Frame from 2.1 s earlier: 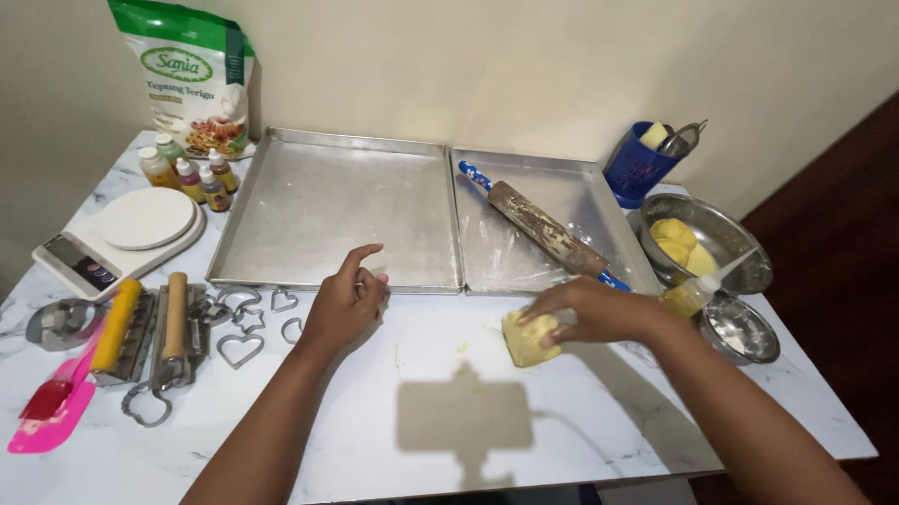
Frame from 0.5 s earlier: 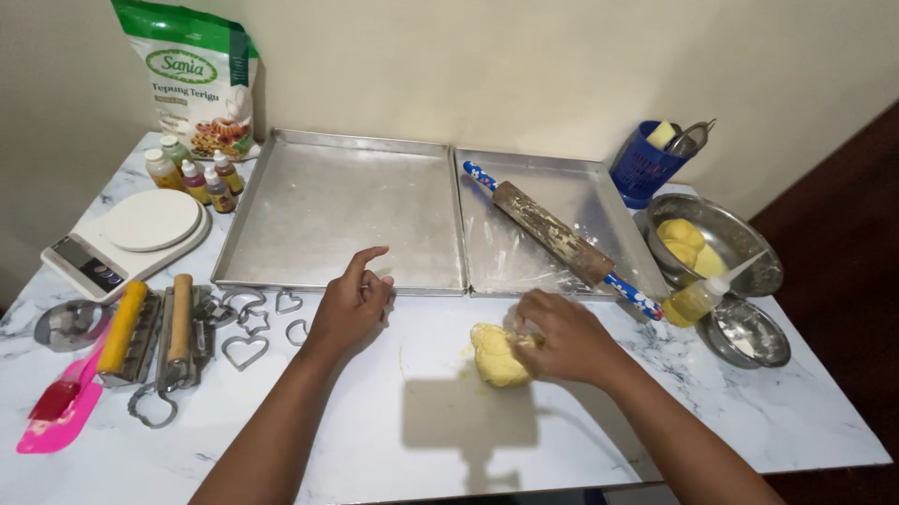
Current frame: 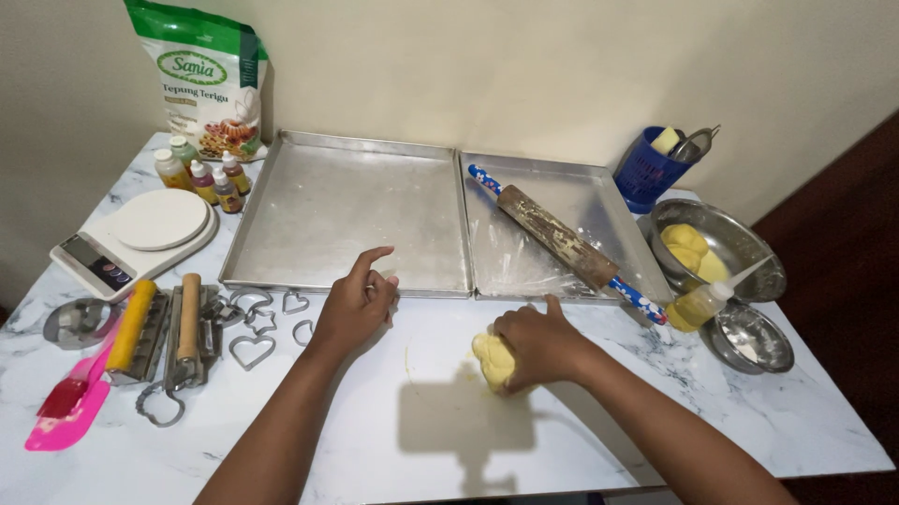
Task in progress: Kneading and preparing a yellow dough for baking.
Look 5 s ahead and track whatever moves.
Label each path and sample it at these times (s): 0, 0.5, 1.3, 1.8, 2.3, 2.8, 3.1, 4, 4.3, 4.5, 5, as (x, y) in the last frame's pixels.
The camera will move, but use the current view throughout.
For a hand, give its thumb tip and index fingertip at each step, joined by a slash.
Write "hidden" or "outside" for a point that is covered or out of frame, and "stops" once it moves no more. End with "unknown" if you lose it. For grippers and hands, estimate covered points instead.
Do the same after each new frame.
lump of yellow dough: (499, 361) (528, 383) (527, 320) (452, 314) (412, 344) (432, 366) (433, 367) (434, 371) (437, 374) (432, 374) (425, 372)
left hand: (396, 279)/(393, 253) (398, 280)/(395, 253) (395, 277)/(392, 252) (395, 276)/(392, 250) (383, 267)/(378, 240) (383, 269)/(378, 243) (385, 270)/(380, 244) stops
right hand: (504, 396)/(498, 337) (542, 426)/(529, 354) (529, 339)/(540, 305) (476, 317)/(464, 302) (423, 344)/(403, 337) (464, 369)/(425, 376) (458, 374)/(424, 330) (480, 359)/(439, 345) (474, 365)/(444, 356) (460, 368)/(438, 347) (440, 358)/(431, 343)

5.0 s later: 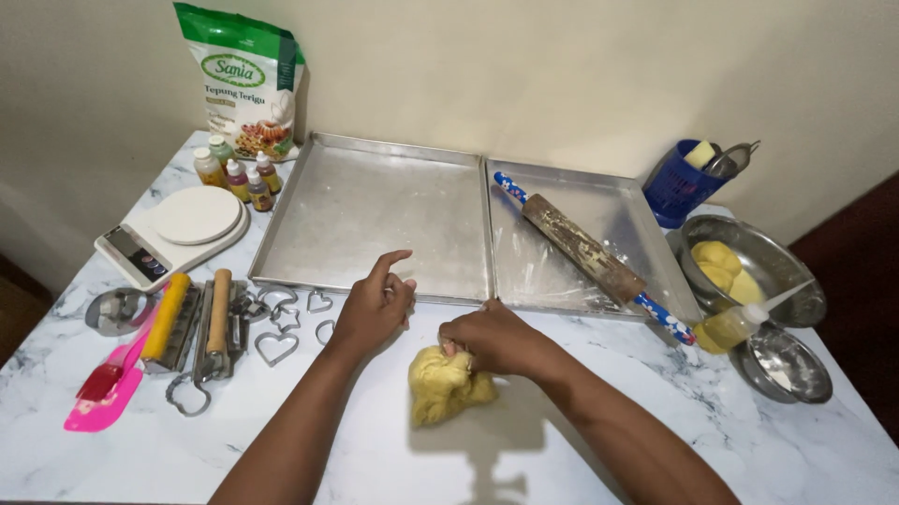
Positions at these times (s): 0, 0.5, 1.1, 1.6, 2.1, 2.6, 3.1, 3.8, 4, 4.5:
left hand: (415, 285)/(412, 258) (414, 285)/(412, 257) (414, 286)/(413, 259) (420, 299)/(424, 273) (408, 305)/(398, 279) (404, 305)/(394, 280) (413, 302)/(400, 278) (418, 297)/(408, 274) (421, 296)/(411, 272) (418, 292)/(413, 264)
right hand: (462, 371)/(454, 356) (468, 370)/(463, 350) (492, 344)/(484, 335) (753, 360)/(747, 342) (791, 379)/(763, 366) (794, 385)/(762, 365) (779, 374)/(770, 355) (782, 359)/(778, 355) (788, 356)/(784, 352) (770, 332)/(754, 319)

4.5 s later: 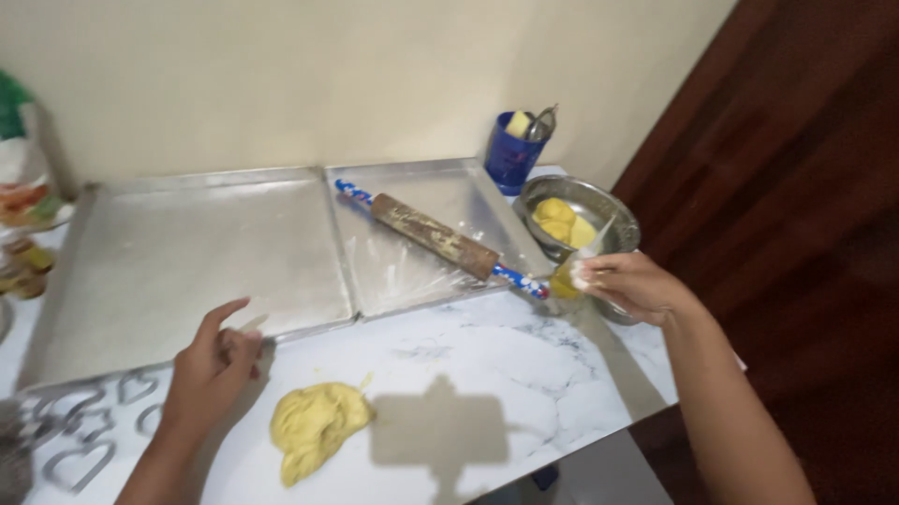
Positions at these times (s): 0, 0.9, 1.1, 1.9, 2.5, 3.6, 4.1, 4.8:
lump of yellow dough: (317, 426) (317, 426) (317, 426) (303, 451) (354, 393) (373, 385) (377, 386) (377, 398)
right hand: (591, 276)/(580, 267) (326, 384)/(302, 375) (330, 395)/(289, 387) (310, 479)/(287, 442) (368, 429)/(328, 401) (412, 412)/(387, 377) (409, 392)/(340, 364) (393, 399)/(364, 378)

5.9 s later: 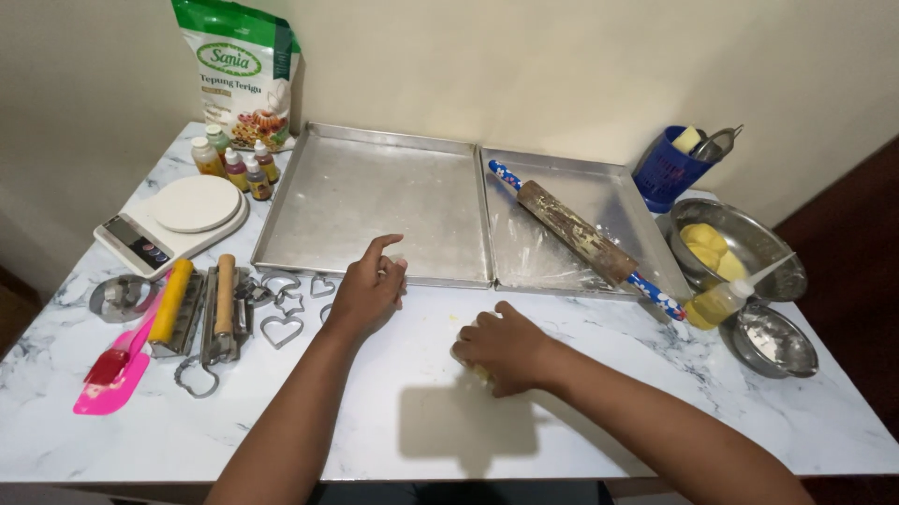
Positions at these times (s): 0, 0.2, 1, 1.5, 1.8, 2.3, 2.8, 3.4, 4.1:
lump of yellow dough: (480, 369) (499, 363) (565, 352) (605, 348) (587, 352) (531, 354) (481, 341) (422, 327) (452, 340)
left hand: (406, 262)/(403, 242) (407, 263)/(404, 242) (412, 267)/(409, 248) (413, 268)/(411, 249) (414, 267)/(412, 247) (414, 268)/(413, 247) (412, 266)/(410, 245) (386, 249)/(380, 225) (389, 245)/(386, 221)
right hand: (501, 388)/(473, 362) (513, 384)/(487, 362) (590, 373)/(566, 325) (627, 357)/(603, 316) (605, 357)/(585, 322) (546, 355)/(522, 328) (491, 335)/(467, 315) (430, 322)/(393, 318) (468, 341)/(425, 315)

